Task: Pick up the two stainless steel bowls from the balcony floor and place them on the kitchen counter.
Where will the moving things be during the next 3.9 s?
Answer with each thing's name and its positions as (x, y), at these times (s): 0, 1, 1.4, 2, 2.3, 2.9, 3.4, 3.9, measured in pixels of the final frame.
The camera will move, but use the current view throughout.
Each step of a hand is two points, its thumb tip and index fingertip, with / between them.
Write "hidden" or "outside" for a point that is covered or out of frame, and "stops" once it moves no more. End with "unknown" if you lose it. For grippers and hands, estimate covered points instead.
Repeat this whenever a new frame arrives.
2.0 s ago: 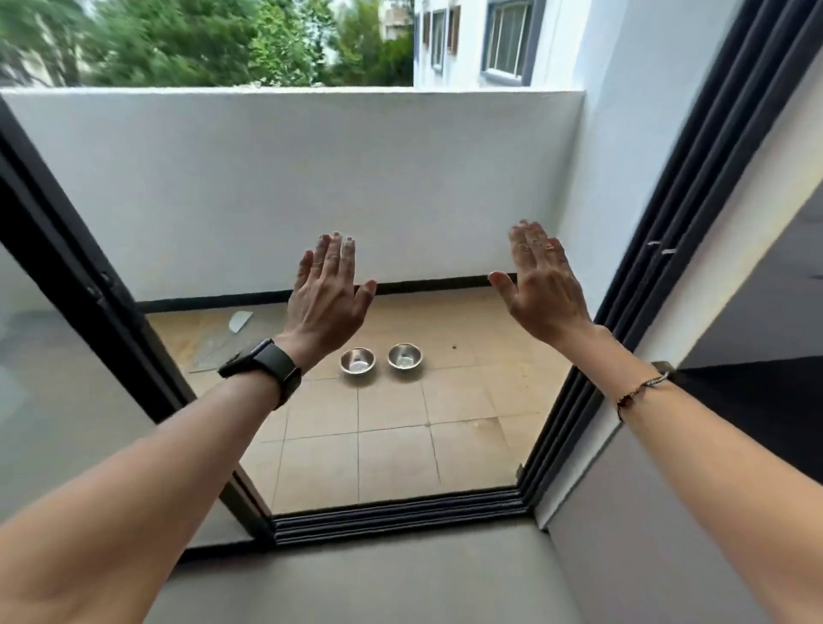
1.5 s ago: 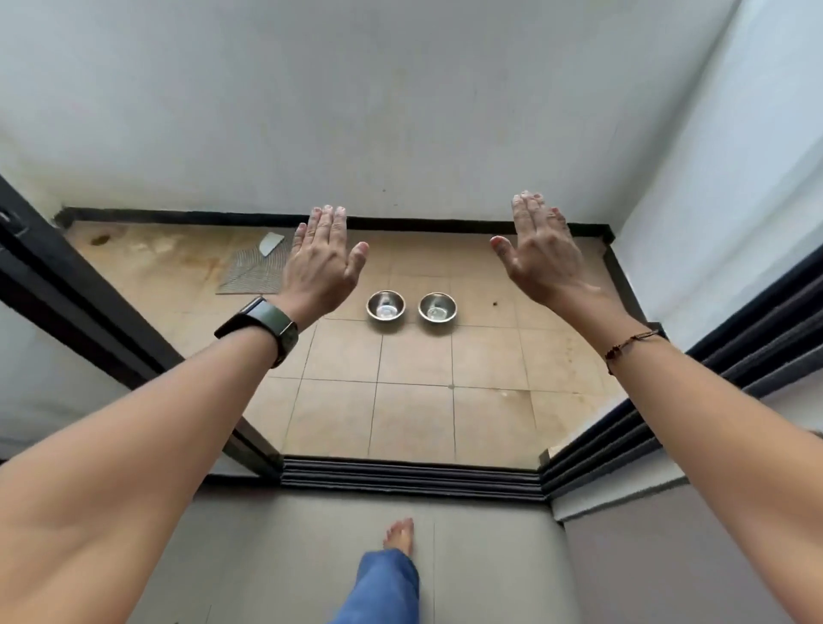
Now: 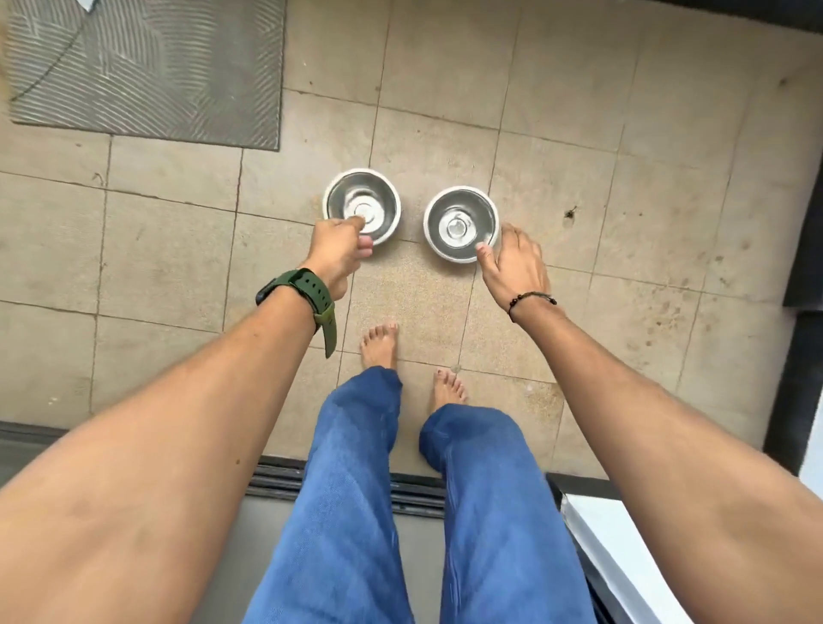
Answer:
stainless steel bowl: (361, 206) (360, 206) (363, 174) outside outside hidden hidden hidden
stainless steel bowl: (462, 224) (461, 221) (484, 213) (798, 57) outside hidden hidden hidden
left hand: (361, 222)/(365, 224) (389, 316)/(386, 324) (386, 321)/(385, 313) outside outside unknown
right hand: (481, 242)/(504, 223) (460, 259)/(467, 254) (481, 255)/(487, 249) (756, 170)/(796, 135) outside unknown

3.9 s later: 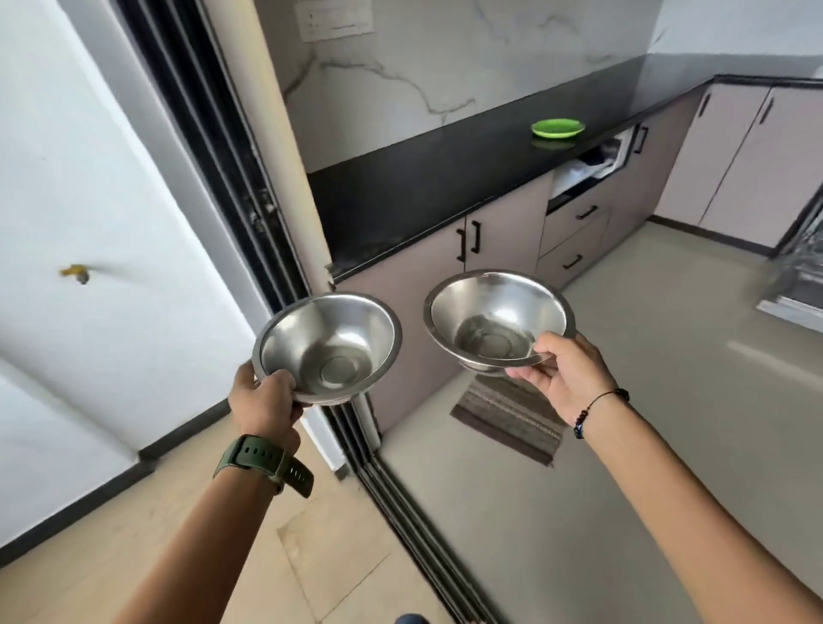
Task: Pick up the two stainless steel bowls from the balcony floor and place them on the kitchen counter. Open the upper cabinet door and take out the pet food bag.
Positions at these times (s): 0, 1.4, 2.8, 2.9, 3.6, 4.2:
stainless steel bowl: (327, 347) (460, 148) (354, 170) (355, 170) (357, 162) (382, 103)
stainless steel bowl: (499, 320) (560, 124) (407, 145) (409, 144) (420, 132) (422, 93)
left hand: (285, 388)/(281, 361) (447, 163)/(435, 156) (351, 182)/(335, 183) (352, 181)/(337, 183) (348, 170)/(341, 179) (358, 69)/(350, 54)
right hand: (532, 347)/(529, 333) (578, 140)/(580, 134) (421, 152)/(417, 153) (422, 152)/(418, 153) (432, 137)/(431, 144) (416, 65)/(418, 47)

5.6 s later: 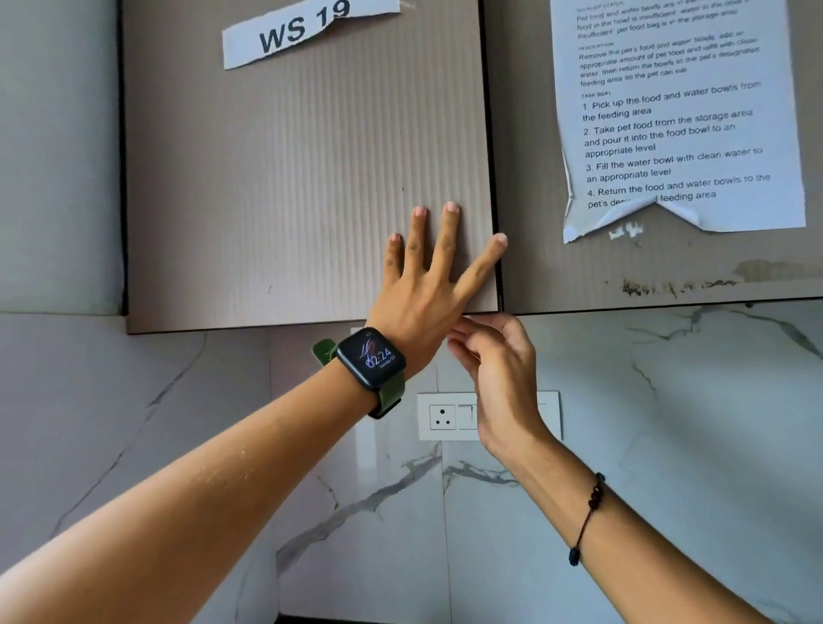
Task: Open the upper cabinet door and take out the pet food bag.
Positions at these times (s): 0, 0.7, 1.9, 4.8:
cabinet door with WS 19 label: (309, 161) (197, 37) outside hidden
left hand: (447, 283)/(484, 234) (228, 305)/(251, 134) unknown
right hand: (464, 334)/(462, 313) (190, 350)/(170, 223) outside unknown

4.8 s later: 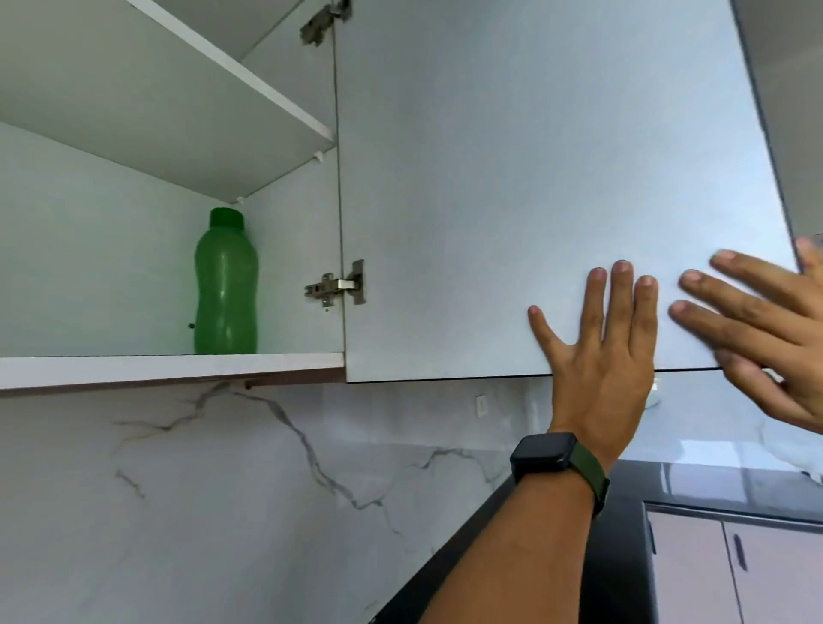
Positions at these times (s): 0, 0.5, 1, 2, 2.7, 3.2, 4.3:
cabinet door with instruction sheet: (553, 193) (570, 229) (474, 241) hidden hidden hidden hidden
right hand: (669, 356)/(619, 322) (690, 339)/(665, 299) (495, 312)/(478, 306) unknown

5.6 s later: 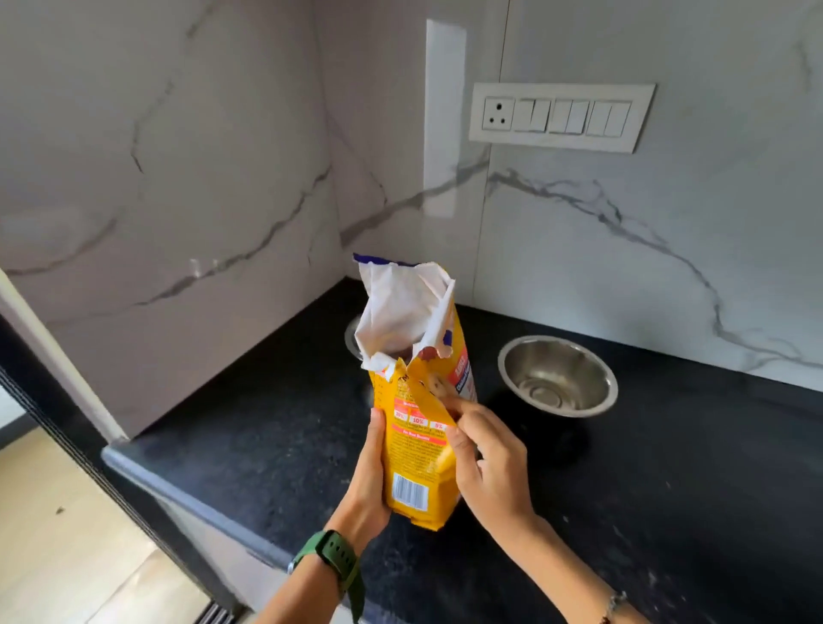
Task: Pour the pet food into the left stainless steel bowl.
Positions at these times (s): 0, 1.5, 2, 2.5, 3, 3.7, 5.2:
yellow pet food bag: (417, 392) (408, 372) (399, 330) (421, 323) (426, 324) (426, 316) (419, 311)
right hand: (452, 414)/(443, 422) (440, 430)/(440, 386) (439, 377)/(432, 350) (448, 326)/(458, 329) (461, 321)/(465, 332) (464, 313)/(465, 318) (462, 304)/(458, 308)

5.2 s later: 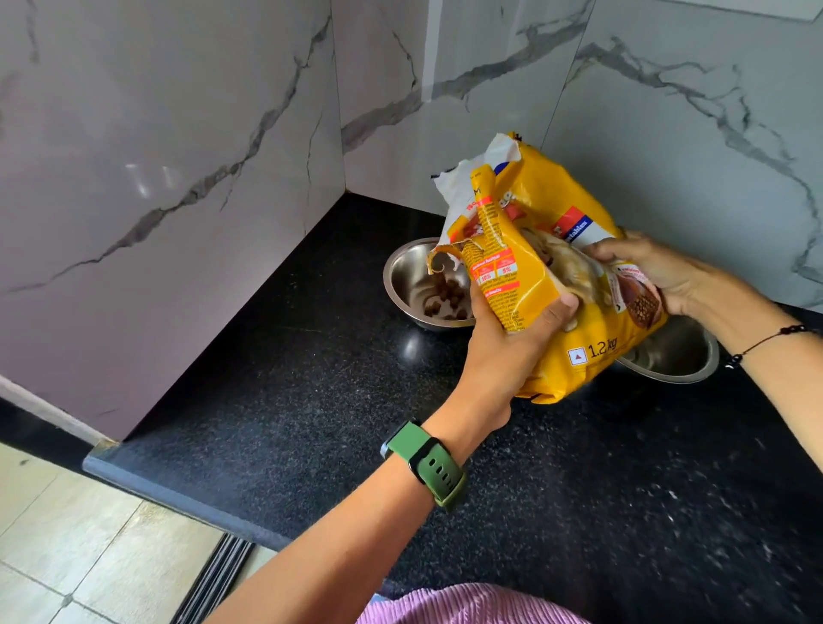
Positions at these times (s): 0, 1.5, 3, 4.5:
yellow pet food bag: (547, 273) (561, 284) (560, 303) (559, 284)
left hand: (568, 298)/(510, 266) (574, 296)/(525, 277) (563, 302)/(531, 294) (567, 283)/(522, 274)
right hand: (582, 254)/(563, 256) (583, 262)/(574, 265) (573, 270)/(569, 277) (578, 253)/(572, 265)

